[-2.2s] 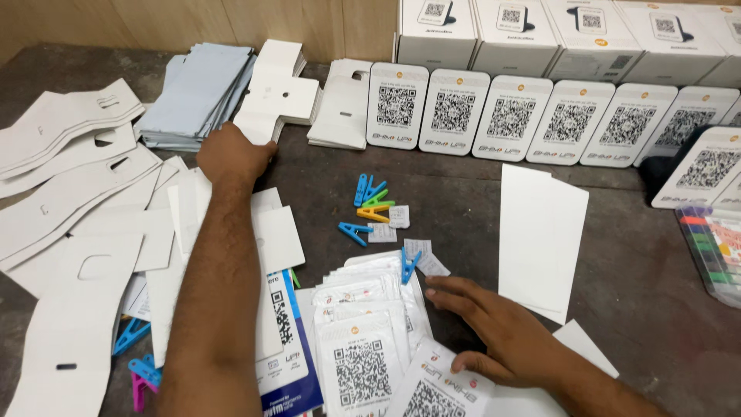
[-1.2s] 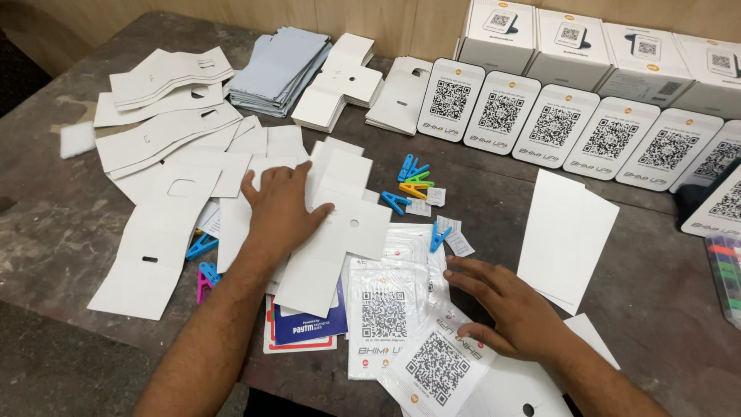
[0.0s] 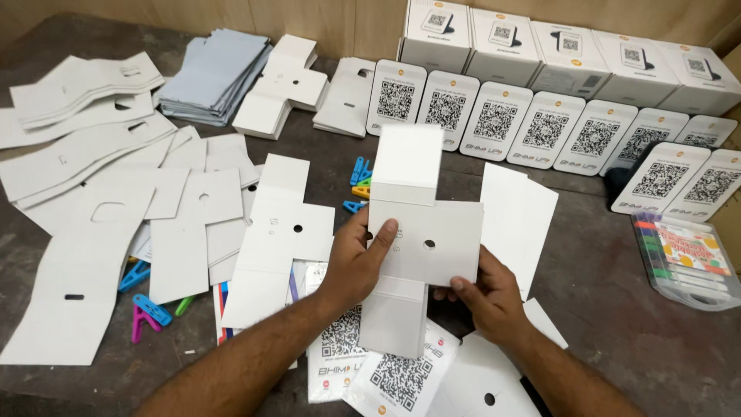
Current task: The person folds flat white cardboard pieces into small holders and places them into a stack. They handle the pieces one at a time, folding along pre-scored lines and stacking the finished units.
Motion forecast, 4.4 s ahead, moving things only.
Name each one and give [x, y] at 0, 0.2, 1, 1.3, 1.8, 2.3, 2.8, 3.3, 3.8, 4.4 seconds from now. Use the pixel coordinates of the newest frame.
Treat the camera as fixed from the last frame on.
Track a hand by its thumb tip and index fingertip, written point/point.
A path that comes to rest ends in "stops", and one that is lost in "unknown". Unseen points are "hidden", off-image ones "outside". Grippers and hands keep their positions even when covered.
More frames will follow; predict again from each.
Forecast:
bunch of T-shaped white cardboard blanks: [405, 241] [418, 239] [476, 264] [479, 246] [472, 236] [468, 226] [475, 229] [467, 225] [475, 214] [485, 232]
left hand: [399, 225]/[404, 215] [411, 251]/[405, 214] [417, 266]/[388, 198] [416, 272]/[406, 214] [419, 273]/[408, 219] [412, 282]/[410, 223] [401, 268]/[402, 209] [399, 265]/[402, 231] [393, 262]/[400, 207] [398, 265]/[391, 201]
right hand: [458, 283]/[446, 258] [472, 256]/[463, 244] [470, 270]/[463, 258] [495, 280]/[479, 265] [490, 266]/[483, 253] [490, 259]/[478, 253] [489, 266]/[484, 253] [458, 262]/[458, 253] [501, 245]/[473, 244] [496, 281]/[470, 258]

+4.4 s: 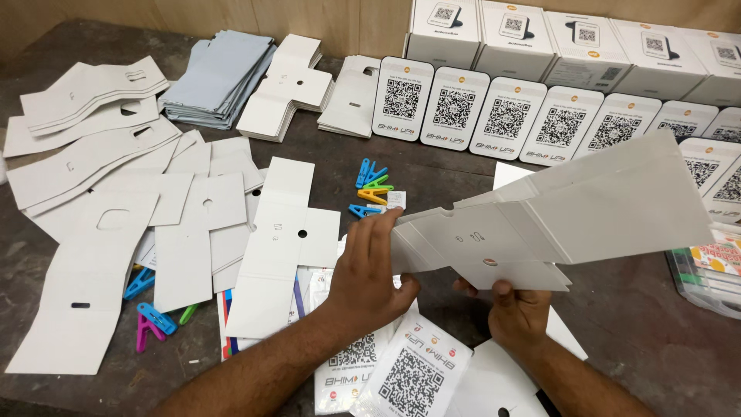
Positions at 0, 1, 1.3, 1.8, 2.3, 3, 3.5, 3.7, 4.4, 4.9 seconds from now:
bunch of T-shaped white cardboard blanks: [492, 237] [273, 14] [276, 72] [288, 75] [287, 70] [286, 73] [285, 71] [284, 67] [286, 75] [285, 74]
left hand: [403, 275]/[394, 210] [282, 85]/[214, 34] [284, 121]/[235, 93] [289, 132]/[244, 95] [286, 122]/[247, 104] [285, 128]/[249, 115] [285, 123]/[248, 112] [284, 124]/[246, 109] [288, 117]/[276, 92] [289, 115]/[273, 90]
right hand: [505, 291]/[477, 267] [511, 244]/[481, 223] [510, 233]/[476, 222] [505, 234]/[470, 227] [506, 238]/[470, 232] [504, 239]/[469, 233] stops

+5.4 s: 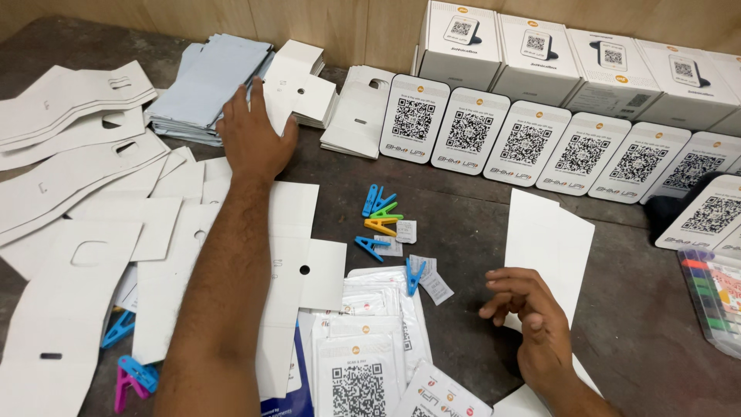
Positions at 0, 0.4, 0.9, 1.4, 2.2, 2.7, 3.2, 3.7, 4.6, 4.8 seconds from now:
bunch of slotted white cardboard strips: [60, 185] [60, 185] [70, 183] [84, 197] [105, 193] [451, 300] [477, 297] [507, 293] [501, 277] [501, 295]
left hand: [289, 122]/[255, 85] [233, 107]/[226, 107] [104, 219]/[40, 180] [122, 218]/[74, 187] [143, 217]/[43, 164] [436, 294]/[440, 297] [434, 304]/[443, 284] [445, 307]/[434, 259] [423, 295]/[433, 283] [454, 342]/[469, 314]
right hand: [539, 315]/[492, 290] [533, 344]/[490, 305] [516, 348]/[483, 308] [513, 344]/[481, 306] [477, 399]/[469, 344] [507, 398]/[492, 325] [496, 322]/[503, 281] [528, 312]/[524, 279] [551, 307]/[551, 269] [515, 317]/[508, 286]

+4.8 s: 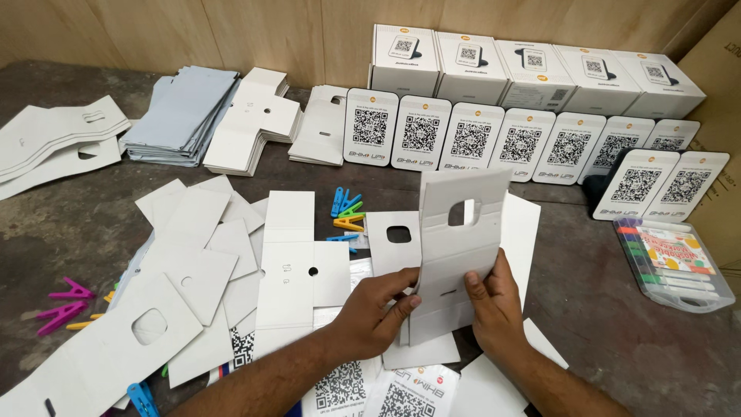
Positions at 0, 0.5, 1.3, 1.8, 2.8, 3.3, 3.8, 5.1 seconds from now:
bunch of slotted white cardboard strips: [457, 257] [450, 254] [479, 330] [494, 259] [321, 108] [326, 114] [324, 114] [328, 118]
left hand: [419, 298]/[430, 274] [404, 290]/[408, 256] [395, 287]/[402, 271] [434, 316]/[405, 233] [339, 151]/[296, 120] [341, 165]/[324, 138] [344, 162]/[314, 134] [347, 152]/[315, 141]
right hand: [471, 275]/[465, 252] [450, 289]/[445, 271] [444, 306]/[444, 286] [456, 303]/[450, 305] [442, 300]/[431, 273] [443, 301]/[430, 278] [441, 305]/[429, 284] [421, 369]/[405, 327]

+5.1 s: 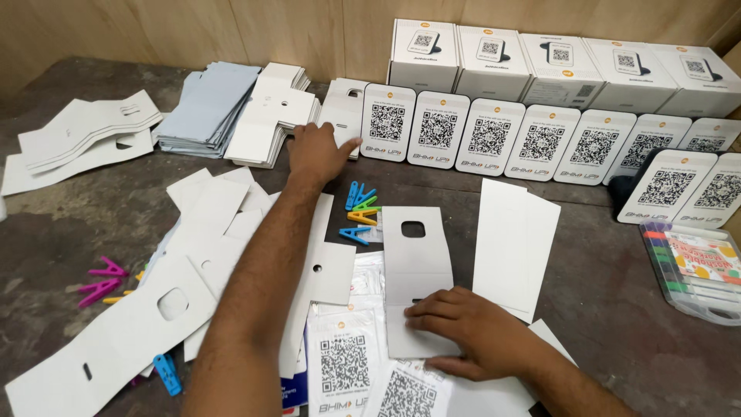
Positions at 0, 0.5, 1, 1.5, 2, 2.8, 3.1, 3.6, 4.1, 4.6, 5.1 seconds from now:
slotted white cardboard strip: [419, 278] [424, 266] [427, 259] [428, 259] [426, 258] [437, 244] [456, 224] [407, 243] [409, 269] [466, 253] [454, 259]
slotted white cardboard strip: [122, 344] [122, 344] [122, 344] [122, 344] [138, 336] [321, 248] [408, 245] [356, 223] [401, 276] [455, 263] [447, 264]
T-shaped white cardboard blank: [199, 243] [201, 242] [213, 224] [211, 237] stops
left hand: [361, 149]/[330, 138] [298, 253]/[254, 191] [266, 243]/[225, 188] [167, 340]/[123, 247] [171, 336]/[140, 275] [251, 227]/[262, 226] [347, 219]/[337, 199] [343, 225]/[339, 203] [370, 252]/[369, 231] [410, 308]/[402, 241] [421, 316]/[376, 234]
right hand: [425, 368]/[411, 325] [437, 332]/[428, 315] [441, 336]/[431, 317] [441, 334]/[430, 316] [436, 331]/[428, 315] [449, 312]/[435, 286] [480, 273]/[467, 251] [459, 314]/[430, 311] [448, 316]/[456, 261] [461, 293]/[461, 277] [461, 298]/[463, 287]

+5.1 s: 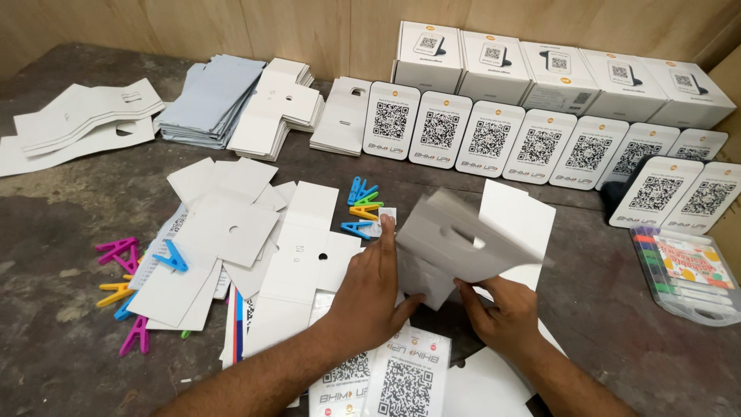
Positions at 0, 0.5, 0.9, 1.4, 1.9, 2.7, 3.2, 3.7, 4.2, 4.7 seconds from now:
slotted white cardboard strip: [454, 247] [467, 240] [465, 243] [469, 257] [408, 162] [342, 103] [344, 108] stops
slotted white cardboard strip: [446, 253] [460, 248] [457, 251] [464, 261] [404, 165] [342, 104] [343, 110] [349, 108] stops
left hand: [421, 299]/[383, 217] [420, 315]/[376, 231] [421, 315]/[384, 225] [421, 334]/[406, 232] [389, 247]/[332, 166] [360, 142]/[315, 99] [360, 148]/[329, 114] [365, 156]/[338, 117] [368, 154]/[337, 129] [365, 150]/[318, 114]
right hand: [460, 283]/[462, 272] [447, 306]/[454, 291] [451, 301]/[456, 288] [495, 307]/[487, 279] [551, 285]/[506, 262] [513, 267]/[476, 254] [507, 270]/[472, 257] [505, 270]/[472, 258] [502, 268]/[469, 257] [497, 269]/[466, 260]

